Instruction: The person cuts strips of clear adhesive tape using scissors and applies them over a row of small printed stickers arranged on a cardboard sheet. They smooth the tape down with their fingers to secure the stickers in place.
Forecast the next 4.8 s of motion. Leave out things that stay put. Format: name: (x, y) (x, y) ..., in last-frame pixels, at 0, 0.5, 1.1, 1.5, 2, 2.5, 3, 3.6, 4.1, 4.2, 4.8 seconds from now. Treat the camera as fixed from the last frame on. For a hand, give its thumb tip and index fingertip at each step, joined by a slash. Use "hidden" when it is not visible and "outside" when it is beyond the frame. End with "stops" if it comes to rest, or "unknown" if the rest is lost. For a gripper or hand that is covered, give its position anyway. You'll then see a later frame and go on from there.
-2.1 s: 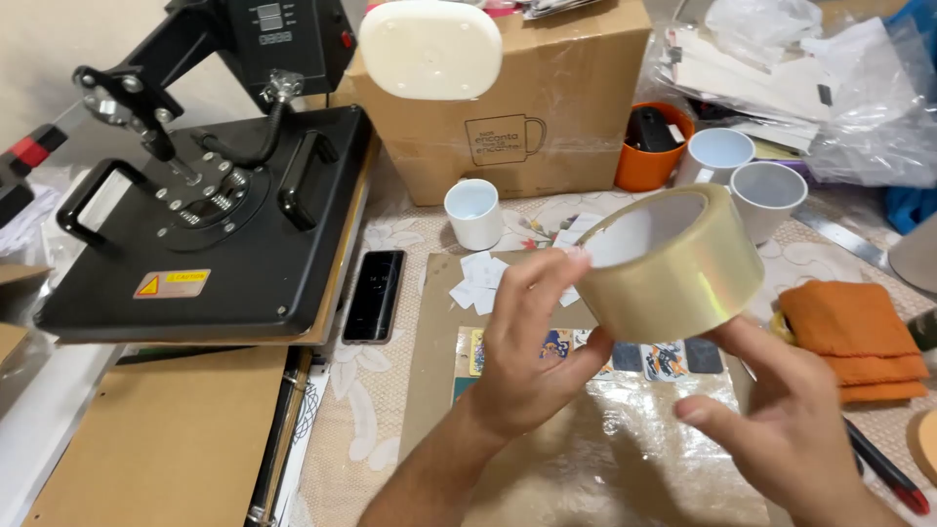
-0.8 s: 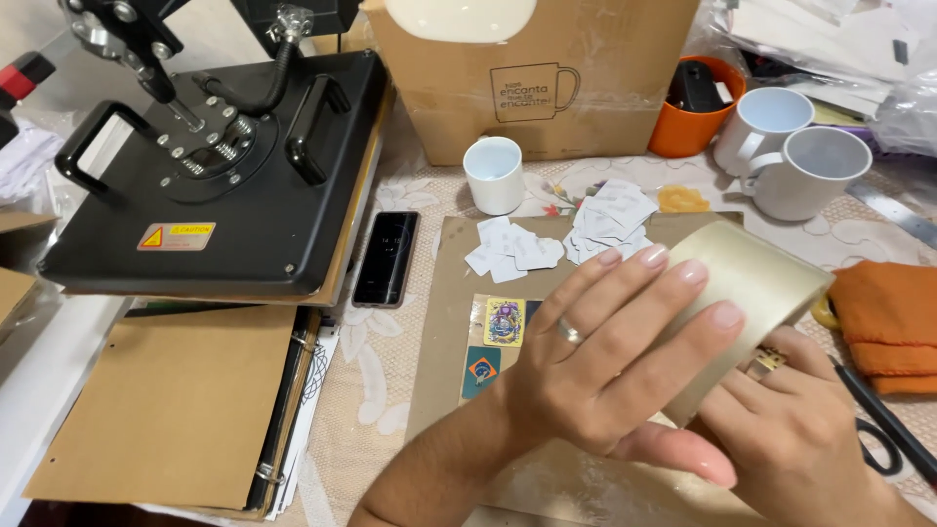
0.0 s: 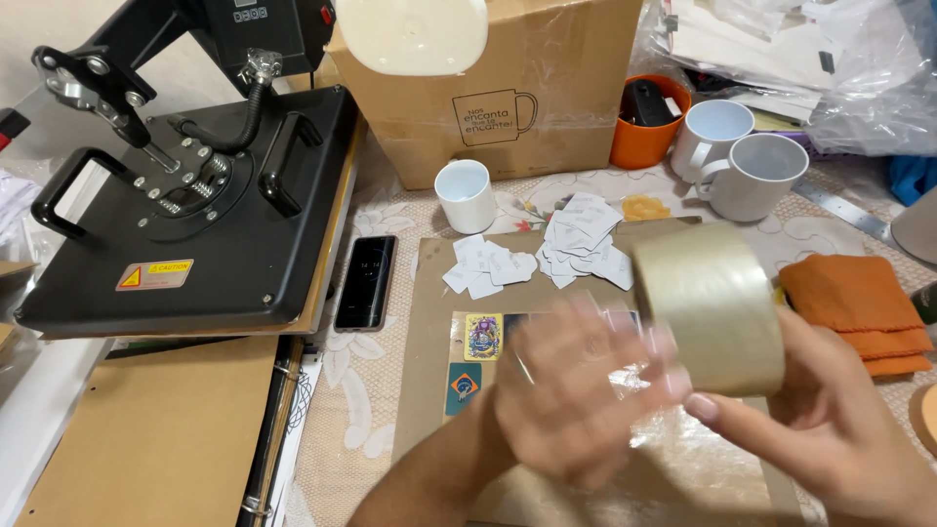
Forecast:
roll of clear packing tape: (707, 309) (605, 331) (612, 320) (603, 335) (606, 346) (608, 353) (610, 357) stops
left hand: (607, 434)/(676, 387) (535, 325)/(575, 238) (584, 284)/(633, 270) (566, 306)/(576, 229) (576, 327)/(584, 245) (578, 328)/(593, 250) (571, 326)/(593, 254) (570, 332)/(592, 258) (564, 328)/(589, 258) (579, 333)/(592, 259) (573, 329)/(593, 257)
right hand: (694, 405)/(678, 323) (600, 404)/(654, 336) (613, 400)/(696, 367) (618, 397)/(638, 347) (602, 413)/(631, 347) (603, 425)/(629, 352) (608, 434)/(646, 355) (608, 436)/(654, 343) (605, 426)/(654, 342) (605, 430)/(644, 384) (608, 426)/(643, 375)

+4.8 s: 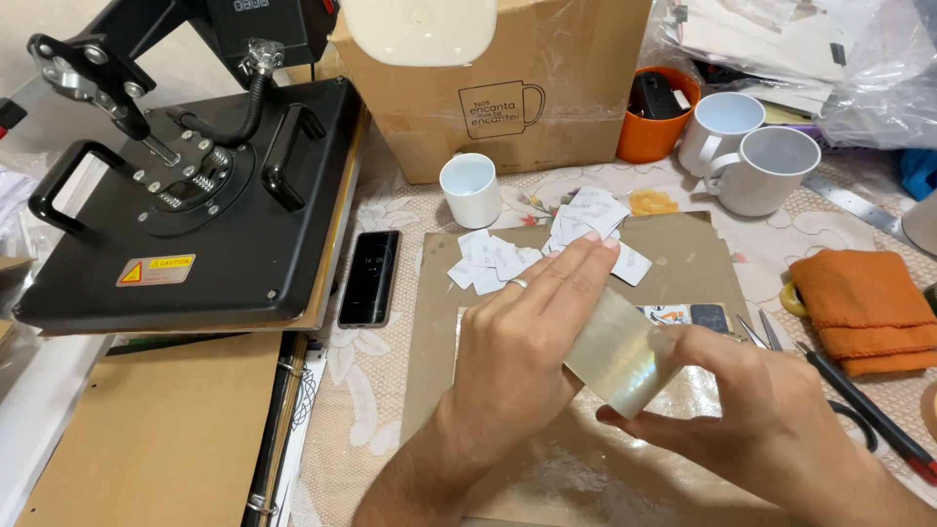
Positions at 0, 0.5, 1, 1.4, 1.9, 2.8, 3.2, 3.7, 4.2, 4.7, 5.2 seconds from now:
roll of clear packing tape: (622, 350) (621, 347) (683, 290) (715, 287) (736, 279) (729, 286) (728, 288) (715, 271) (756, 231) (683, 354) (645, 410)
left hand: (588, 318)/(609, 244) (571, 317)/(605, 240) (592, 317)/(599, 231) (598, 296)/(610, 270) (594, 298)/(602, 290) (589, 303)/(609, 303) (616, 308)/(620, 270) (591, 295)/(606, 288) (642, 360)/(651, 360) (626, 324)/(665, 306) (615, 325)/(640, 341)
right hand: (618, 416)/(654, 365) (621, 417)/(671, 335) (674, 375)/(700, 327) (664, 369)/(687, 342) (681, 361)/(713, 332) (672, 362)/(701, 337) (672, 376)/(706, 338) (665, 352)/(699, 305) (717, 324)/(775, 291) (680, 373)/(702, 361) (637, 446)/(648, 406)

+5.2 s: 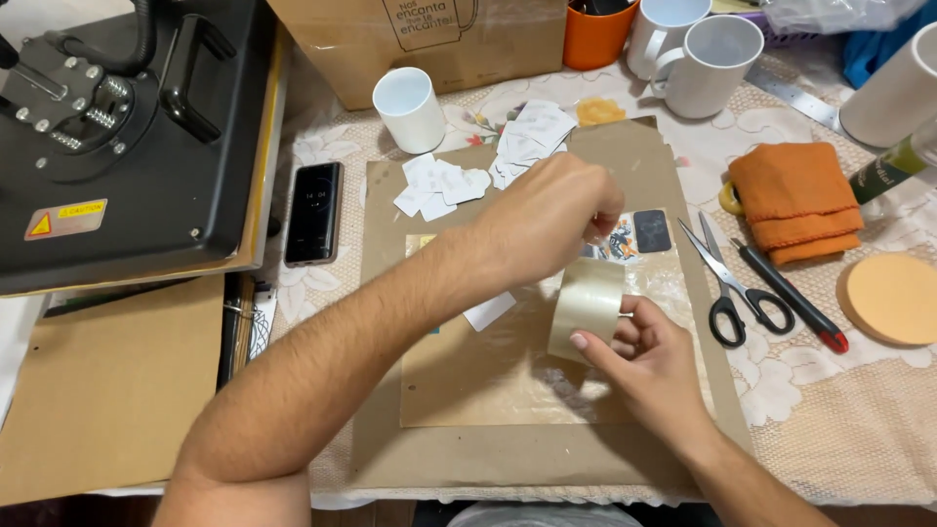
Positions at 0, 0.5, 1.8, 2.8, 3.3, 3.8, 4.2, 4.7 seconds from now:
black-handled scissors: (729, 281) (729, 281) (720, 278) (715, 272) (703, 266) (706, 275) (702, 276) (698, 277)
clear tape strip: hidden hidden hidden hidden (632, 170) (381, 125) (382, 115) (382, 110)
left hand: (550, 227)/(573, 239) (589, 251)/(598, 275) (565, 212)/(596, 240) (582, 205)/(606, 233) (606, 233)/(652, 171) (392, 134)/(386, 136) (388, 117)/(384, 119) (394, 116)/(375, 87)
right hand: (577, 342)/(590, 306) (638, 335)/(636, 295) (727, 346)/(717, 290) (723, 336)/(708, 288) (713, 316)/(714, 274) (714, 321)/(713, 274) (717, 327)/(718, 276) (718, 331)/(712, 279)

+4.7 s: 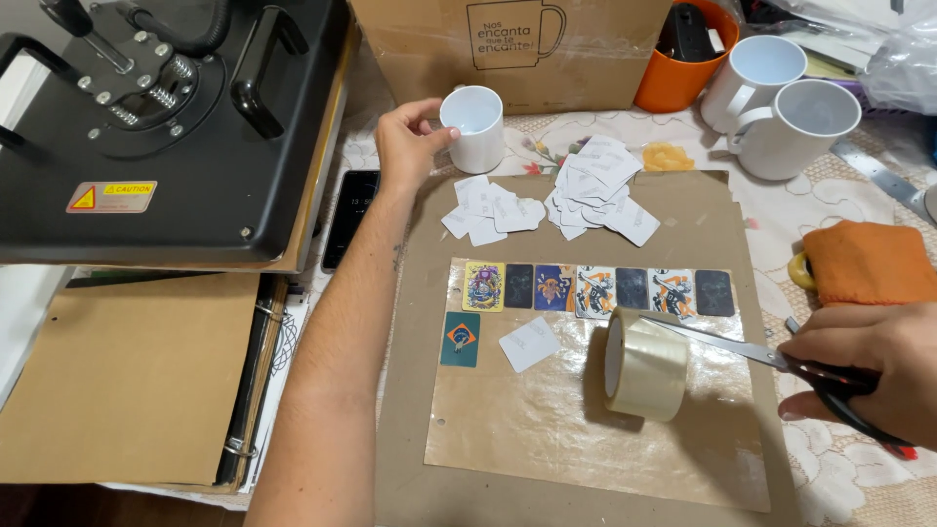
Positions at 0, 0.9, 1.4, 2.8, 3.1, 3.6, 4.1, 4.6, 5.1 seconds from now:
roll of clear packing tape: (646, 366) (646, 366) (654, 374) (659, 377) (660, 372) (655, 363) (647, 360) (659, 375) (659, 381)
black-handled scissors: (779, 360) (787, 355) (848, 328) (748, 338) (749, 336) (756, 332) (704, 368) (705, 362) (804, 371)
clear tape strip: hidden hidden hidden hidden (703, 275) (697, 227) (702, 210) (831, 170) (785, 157)
left hand: (459, 134)/(444, 103) (694, 343)/(697, 331) (691, 340)/(690, 333) (680, 311)/(671, 320) (689, 311)/(699, 267) (635, 308)/(678, 228) (645, 309)/(683, 217) (683, 320)/(806, 193) (689, 305)/(769, 157)
right hand: (781, 413)/(780, 356) (788, 383)/(793, 343) (847, 336)/(887, 325) (756, 401)/(748, 353) (756, 388)/(750, 351) (726, 389)/(750, 361) (643, 396)/(682, 367) (651, 372)/(689, 349) (792, 459)/(789, 386)

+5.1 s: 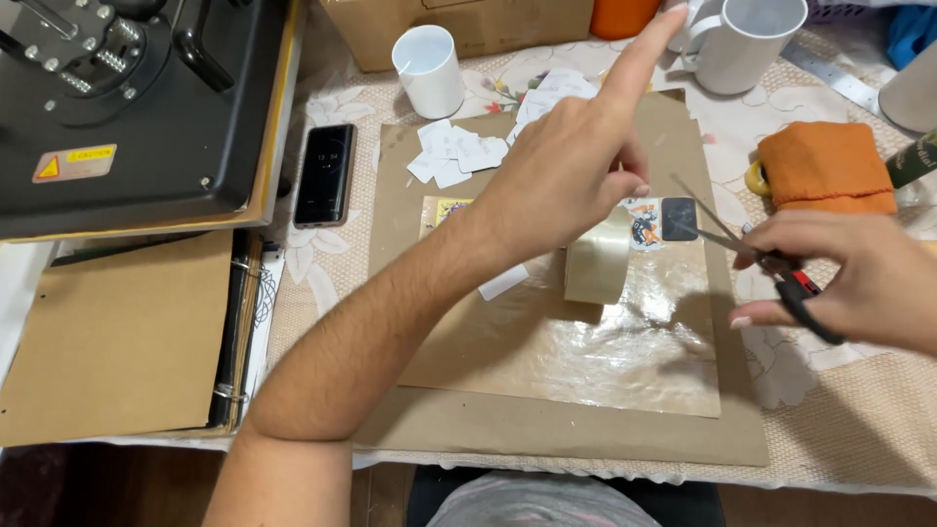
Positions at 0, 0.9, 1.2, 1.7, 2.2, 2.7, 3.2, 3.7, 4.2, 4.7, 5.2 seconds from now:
black-handled scissors: (750, 252) (718, 198) (721, 198) (717, 193) (764, 210) (702, 207) (704, 210) (697, 221) (707, 220) (753, 228) (756, 244)
clear tape strip: (691, 12) hidden hidden hidden hidden hidden hidden (453, 42) (537, 58) stops
clear tape strip: hidden hidden hidden (685, 106) (677, 92) (670, 97) (671, 99) hidden hidden hidden (528, 60)
clear tape strip: hidden hidden hidden hidden hidden hidden hidden (506, 114) (588, 125) (589, 140) (596, 142)
left hand: (625, 185)/(675, 13) (627, 169)/(688, 3) (631, 164)/(691, 1) (587, 202)/(646, 33) (608, 186)/(642, 24) (619, 191)/(626, 24) (616, 184)/(644, 23) (543, 190)/(410, 55) (587, 207)/(535, 92) (585, 196)/(539, 84) (601, 199)/(541, 79)
right hand: (741, 334)/(738, 270) (727, 261)/(710, 210) (728, 249)/(719, 203) (721, 229)/(725, 182) (769, 271)/(787, 210) (708, 263)/(705, 211) (714, 266)/(706, 220) (710, 264)/(706, 220) (709, 244)/(713, 218) (731, 269)/(769, 232) (644, 219)/(669, 218)

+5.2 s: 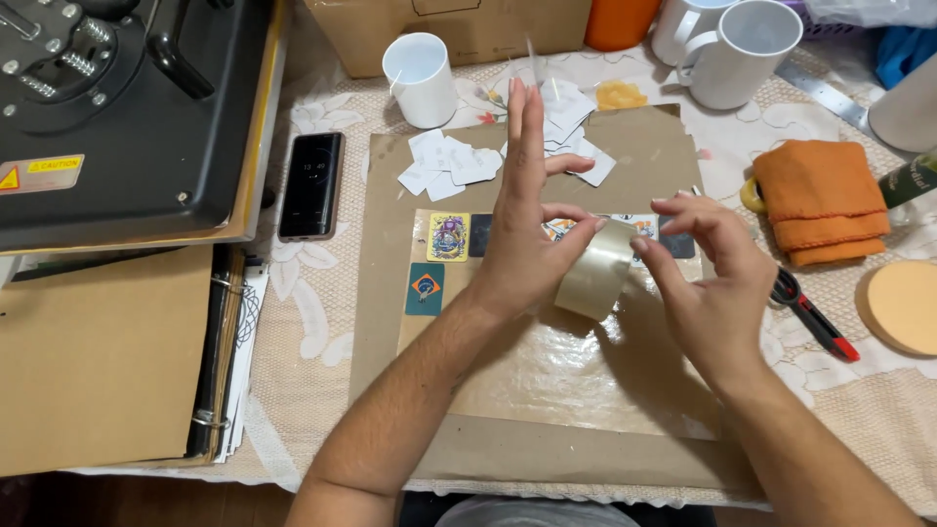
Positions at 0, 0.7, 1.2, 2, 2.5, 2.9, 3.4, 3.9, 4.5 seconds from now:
roll of clear packing tape: (596, 271) (597, 265) (601, 268) (592, 321) stops
clear tape strip: (533, 67) (532, 64) (547, 71) (132, 38) outside outside outside outside outside
clear tape strip: (524, 76) (523, 76) (530, 73) outside outside outside (52, 8) (271, 29) (435, 58)
clear tape strip: (593, 161) (589, 161) (594, 157) (420, 100) (429, 88) (428, 86) (424, 91) (425, 95) (426, 99)
left hand: (597, 217)/(538, 97) (597, 216)/(533, 92) (592, 212)/(546, 99) (378, 261)/(108, 45) (98, 197)/outside (105, 229)/outside (110, 212)/outside (129, 147)/(91, 7) (144, 152)/outside
right hand: (640, 237)/(665, 237) (644, 224)/(647, 223) (616, 283)/(646, 227) (463, 144)/(469, 101) (434, 96)/(451, 110) (428, 73)/(449, 95) (426, 82)/(452, 105) (319, 50)/(313, 27) (439, 50)/(455, 60)

